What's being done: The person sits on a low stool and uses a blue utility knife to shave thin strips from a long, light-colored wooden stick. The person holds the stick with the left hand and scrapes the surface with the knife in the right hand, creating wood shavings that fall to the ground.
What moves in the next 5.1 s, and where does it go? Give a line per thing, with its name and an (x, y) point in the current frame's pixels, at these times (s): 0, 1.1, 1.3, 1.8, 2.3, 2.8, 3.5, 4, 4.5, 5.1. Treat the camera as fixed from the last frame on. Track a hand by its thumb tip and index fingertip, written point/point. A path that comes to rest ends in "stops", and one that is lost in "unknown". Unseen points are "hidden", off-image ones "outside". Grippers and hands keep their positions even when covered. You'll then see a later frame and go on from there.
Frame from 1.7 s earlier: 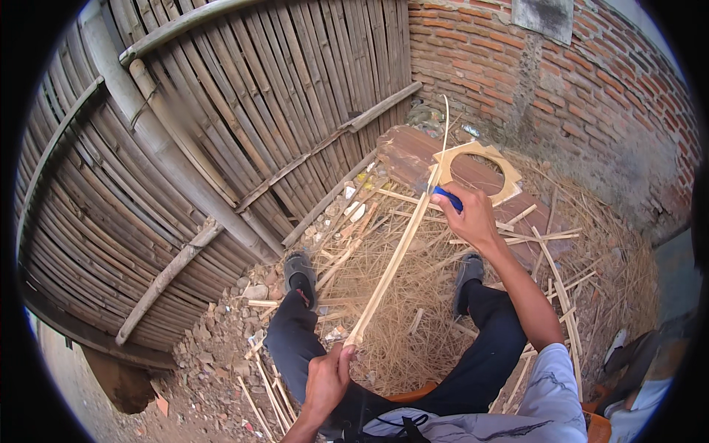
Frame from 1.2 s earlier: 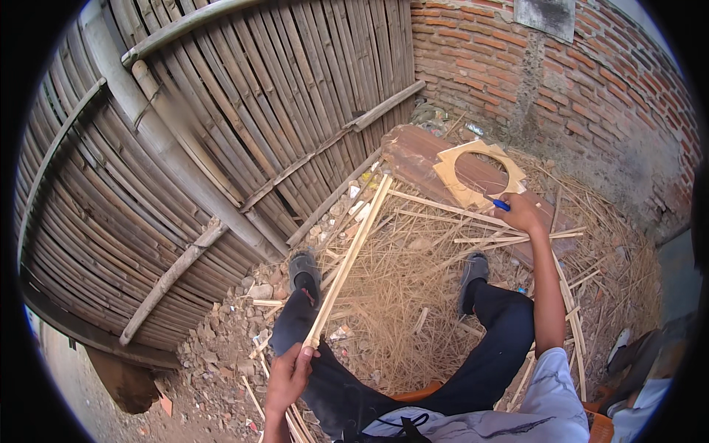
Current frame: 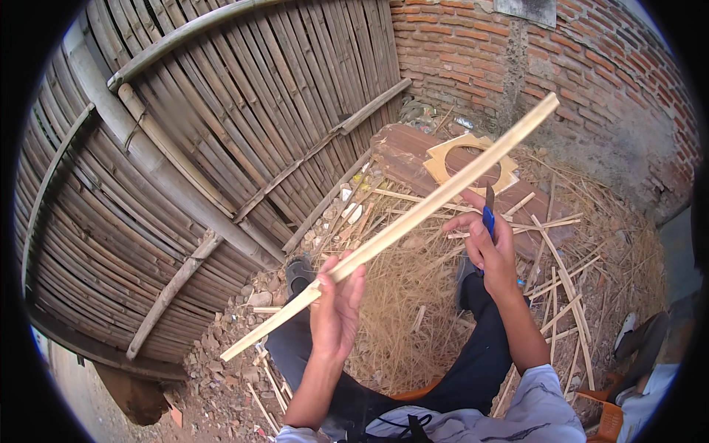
long light-colored wooden stick: (382, 240) (404, 267) (409, 267) (421, 267) (418, 265) (421, 266) (421, 246) (427, 238) (428, 225) (428, 227)
blue utility knife: (489, 218) (533, 222) (536, 222) (538, 222) (536, 222) (529, 224) (452, 286) (411, 311) (403, 312) (404, 311)
left hand: (318, 274)/(335, 257) (334, 312)/(316, 289) (332, 315)/(315, 293) (313, 322)/(303, 308) (310, 318)/(307, 315) (328, 341)/(300, 303) (386, 320)/(386, 322) (394, 322)/(394, 322) (399, 319)/(397, 322) (396, 313)/(397, 317)
right hand: (473, 219)/(462, 193) (528, 196)/(515, 199) (531, 196)/(518, 199) (539, 194)/(524, 195) (525, 199)/(516, 196) (509, 210)/(504, 204) (439, 296)/(447, 278) (404, 321)/(411, 301) (399, 322)/(404, 302) (398, 323)/(405, 302)

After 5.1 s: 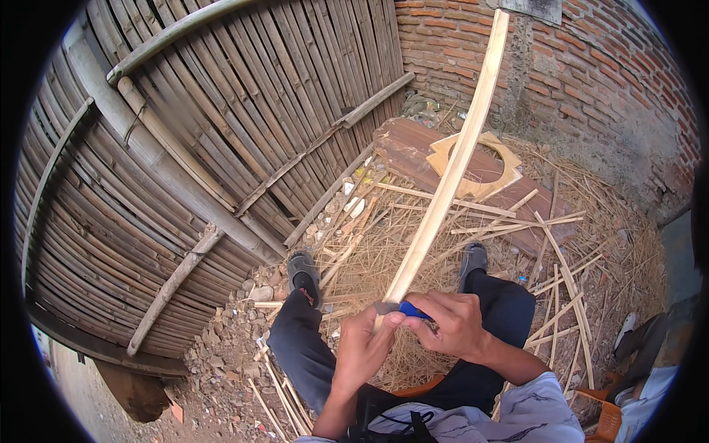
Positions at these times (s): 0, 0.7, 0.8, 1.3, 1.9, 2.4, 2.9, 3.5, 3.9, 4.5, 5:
long light-colored wooden stick: (433, 223) (436, 226) (436, 227) (435, 228) (420, 253) (419, 241) (425, 236) (425, 235) (424, 240) (424, 244) (392, 273)
blue utility knife: (409, 309) (413, 309) (414, 309) (412, 308) (516, 215) (423, 300) (408, 318) (426, 294) (423, 300) (426, 296) (474, 236)
left hand: (400, 311)/(401, 314) (402, 312)/(403, 311) (402, 312)/(404, 313) (398, 313)/(401, 318) (380, 340)/(378, 361) (382, 330)/(381, 352) (399, 322)/(390, 320) (397, 320)/(392, 324) (389, 325)/(385, 320) (380, 337)/(376, 340) (362, 351)/(357, 356)
right hand: (403, 321)/(410, 299) (407, 318)/(414, 298) (408, 317)/(415, 297) (408, 317)/(416, 299) (506, 210)/(511, 209) (413, 310)/(421, 292) (401, 328)/(408, 307) (411, 309)/(421, 292) (413, 310)/(424, 292) (416, 305)/(427, 285) (461, 241)/(465, 232)

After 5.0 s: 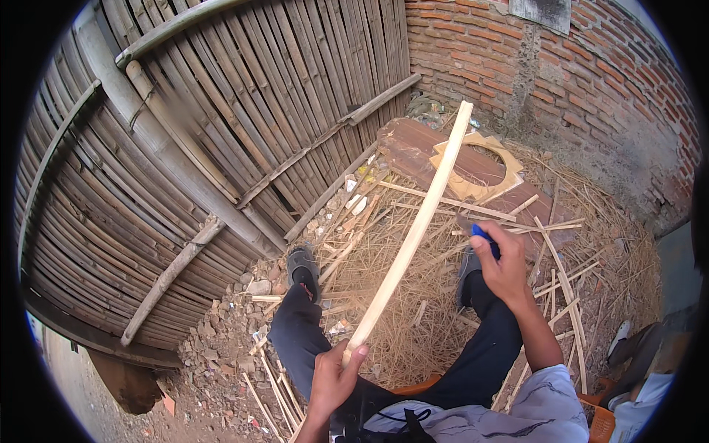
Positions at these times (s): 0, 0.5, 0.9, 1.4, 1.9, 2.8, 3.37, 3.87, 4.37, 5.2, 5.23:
long light-colored wooden stick: (398, 269) (423, 246) (424, 250) (426, 251) (420, 251) (418, 252) (422, 247) (421, 256) (407, 270) (420, 255) (420, 255)
blue utility knife: (481, 235) (409, 313) (416, 306) (422, 301) (416, 305) (421, 304) (407, 315) (442, 277) (486, 237) (407, 314) (406, 315)
left hand: (365, 346)/(360, 351) (394, 329)/(381, 327) (393, 326)/(382, 339) (385, 334)/(377, 340) (371, 342)/(367, 349) (376, 344)/(374, 349) (392, 336)/(370, 341) (386, 338)/(364, 346) (372, 346)/(365, 350) (388, 330)/(387, 326) (388, 329)/(388, 326)
right hand: (468, 239)/(472, 231) (401, 322)/(409, 305) (404, 315)/(415, 299) (412, 311)/(422, 294) (404, 315)/(417, 295) (410, 315)/(420, 297) (400, 326)/(409, 306) (429, 286)/(441, 272) (476, 238)/(479, 232) (401, 324)/(409, 307) (401, 325)/(408, 308)

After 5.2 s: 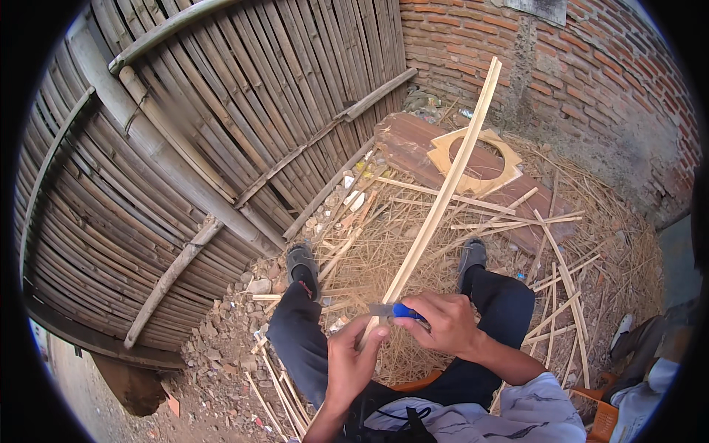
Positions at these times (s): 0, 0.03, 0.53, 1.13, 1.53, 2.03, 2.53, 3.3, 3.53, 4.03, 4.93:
long light-colored wooden stick: (415, 251) (416, 251) (415, 244) (417, 259) (406, 257) (412, 246) (412, 246) (410, 246) (405, 243) (385, 262) (420, 260)
blue utility knife: (403, 311) (402, 312) (400, 311) (447, 253) (441, 275) (399, 314) (399, 309) (398, 303) (396, 300) (491, 201) (456, 242)
left hand: (384, 328)/(384, 324) (385, 327)/(385, 323) (384, 319)/(388, 323) (379, 332)/(380, 337) (372, 331)/(378, 335) (379, 319)/(387, 329) (377, 320)/(380, 323) (370, 320)/(373, 328) (367, 320)/(371, 330) (349, 339)/(357, 344) (379, 318)/(390, 314)
right hand: (397, 322)/(405, 305) (397, 323)/(404, 305) (394, 323)/(401, 307) (435, 261)/(446, 252) (430, 280)/(441, 271) (393, 325)/(402, 309) (392, 320)/(401, 304) (394, 312)/(404, 296) (392, 310)/(402, 293) (479, 198)/(485, 199) (424, 251)/(421, 241)

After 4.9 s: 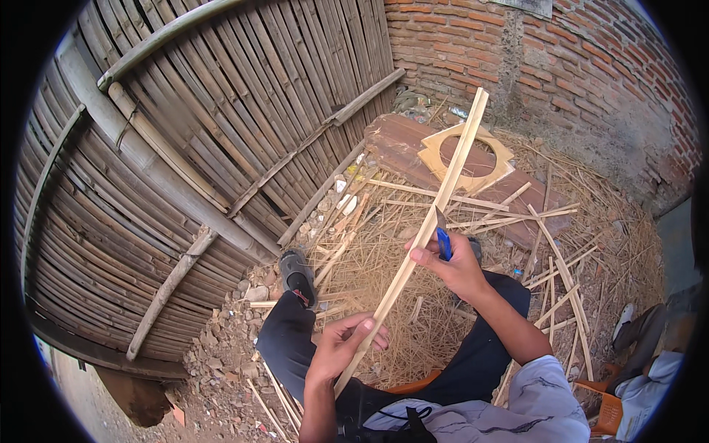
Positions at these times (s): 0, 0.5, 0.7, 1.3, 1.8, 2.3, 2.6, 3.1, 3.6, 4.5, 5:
long light-colored wooden stick: (409, 262) (409, 264) (413, 260) (401, 235) (401, 232) (403, 235) (401, 235) (396, 246) (392, 234) (400, 244) (399, 238)
blue utility knife: (444, 243) (444, 244) (454, 237) (409, 287) (389, 306) (388, 303) (386, 306) (409, 283) (384, 311) (414, 278) (390, 303)
left hand: (370, 322)/(382, 317) (378, 327)/(378, 312) (381, 331)/(381, 316) (380, 323)/(378, 313) (389, 320)/(385, 312) (387, 316)/(383, 323) (388, 320)/(384, 317) (371, 328)/(368, 350) (376, 325)/(376, 338) (379, 325)/(376, 344) (386, 318)/(385, 319)
right hand: (411, 254)/(410, 243) (415, 253)/(409, 236) (426, 242)/(419, 228) (403, 293)/(407, 275) (386, 316)/(390, 297) (384, 314)/(388, 295) (385, 315)/(388, 296) (402, 289)/(409, 274) (383, 322)/(384, 307) (405, 288)/(415, 271) (387, 314)/(391, 295)

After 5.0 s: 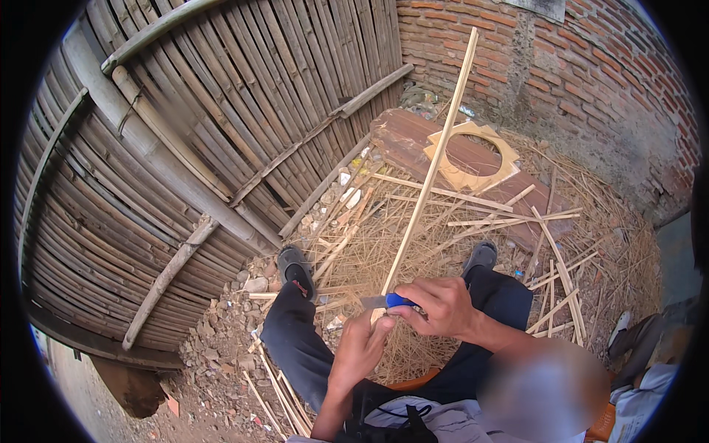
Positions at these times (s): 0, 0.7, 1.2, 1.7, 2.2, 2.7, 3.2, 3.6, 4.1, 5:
long light-colored wooden stick: (408, 234) (403, 256) (402, 235) (409, 255) (399, 235) (403, 237) (402, 255) (403, 243) (403, 253) (389, 258)
blue utility knife: (397, 300) (459, 236) (389, 308) (440, 244) (395, 311) (390, 312) (427, 269) (391, 309) (424, 260) (447, 198)
left hand: (392, 316)/(390, 316) (374, 339)/(370, 354) (387, 322)/(387, 319) (390, 335)/(381, 338) (368, 324)/(369, 349) (378, 325)/(376, 342) (373, 336)/(368, 354) (387, 325)/(383, 327) (384, 335)/(375, 343) (342, 346)/(357, 367)
right hand: (394, 311)/(398, 292) (442, 244)/(449, 234) (386, 318)/(389, 300) (431, 249)/(439, 235) (390, 320)/(396, 302) (386, 321)/(392, 304) (416, 276)/(426, 262) (385, 320)/(390, 302) (411, 272)/(420, 256) (425, 203)/(419, 193)

